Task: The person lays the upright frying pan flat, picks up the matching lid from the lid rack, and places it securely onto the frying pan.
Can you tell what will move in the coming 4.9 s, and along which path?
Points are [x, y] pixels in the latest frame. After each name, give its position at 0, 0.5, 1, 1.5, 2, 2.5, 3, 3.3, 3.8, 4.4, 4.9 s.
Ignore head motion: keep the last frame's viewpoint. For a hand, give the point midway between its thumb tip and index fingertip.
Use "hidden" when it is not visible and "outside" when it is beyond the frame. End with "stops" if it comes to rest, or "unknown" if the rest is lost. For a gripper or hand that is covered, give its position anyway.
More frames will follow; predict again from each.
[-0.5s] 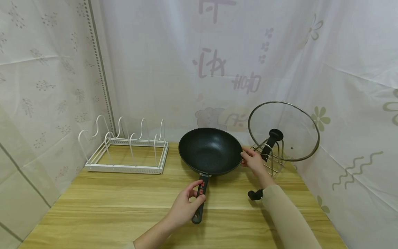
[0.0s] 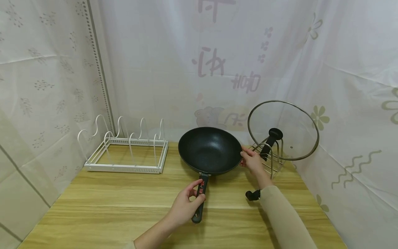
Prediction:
left hand: [199, 189] [199, 189] [198, 188] [196, 187] [192, 186] [187, 185] [183, 184] [181, 184] [177, 181] [172, 179] [170, 177]
right hand: [237, 150] [238, 150] [238, 150] [238, 151] [238, 152] [237, 154] [236, 155] [236, 156] [236, 158] stops

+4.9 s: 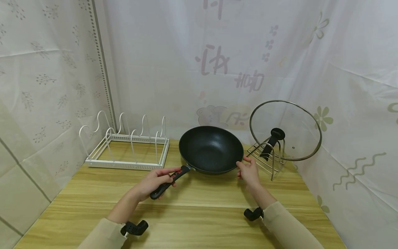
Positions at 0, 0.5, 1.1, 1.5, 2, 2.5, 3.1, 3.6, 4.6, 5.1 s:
left hand: [171, 175] [169, 174] [167, 172] [165, 171] stops
right hand: [236, 160] [236, 162] [235, 163] [235, 164] [234, 164] [235, 165] [235, 165] [238, 163] [271, 140] [278, 143]

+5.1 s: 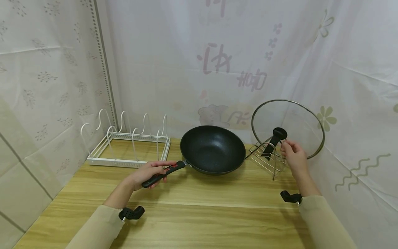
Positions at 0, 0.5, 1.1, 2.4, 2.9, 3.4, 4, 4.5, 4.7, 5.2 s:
glass lid with black handle: [288, 130] [288, 130] [288, 130] [288, 130] [290, 124] [295, 118] [302, 110] [300, 105] [297, 104] [285, 105]
right hand: [280, 143] [274, 143] [267, 138] [267, 138] [270, 134] [275, 129] [281, 122] [279, 118] [276, 117] [267, 117]

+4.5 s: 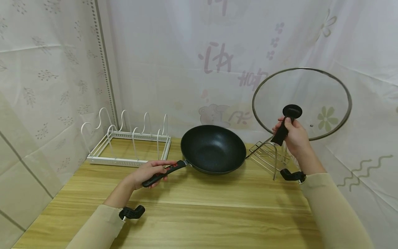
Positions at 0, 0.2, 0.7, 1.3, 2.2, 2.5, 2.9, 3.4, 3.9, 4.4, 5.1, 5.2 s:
glass lid with black handle: [302, 105] [298, 104] [286, 105] [271, 114] [257, 119] [252, 122] [247, 125] [241, 130] [235, 135] [231, 140] [223, 145] [222, 146]
right hand: [280, 118] [277, 117] [268, 117] [259, 119] [249, 120] [245, 121] [240, 124] [233, 127] [228, 130] [225, 133] [217, 135] [216, 136]

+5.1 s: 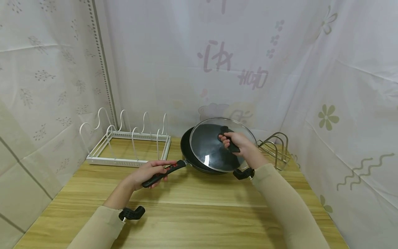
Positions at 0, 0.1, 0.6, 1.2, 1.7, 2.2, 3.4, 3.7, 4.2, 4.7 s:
glass lid with black handle: [223, 145] [222, 145] [216, 147] stops
right hand: [217, 134] [216, 135] [210, 135] [209, 136] [208, 136] [207, 136] [206, 135] [206, 135] [209, 134] [210, 134]

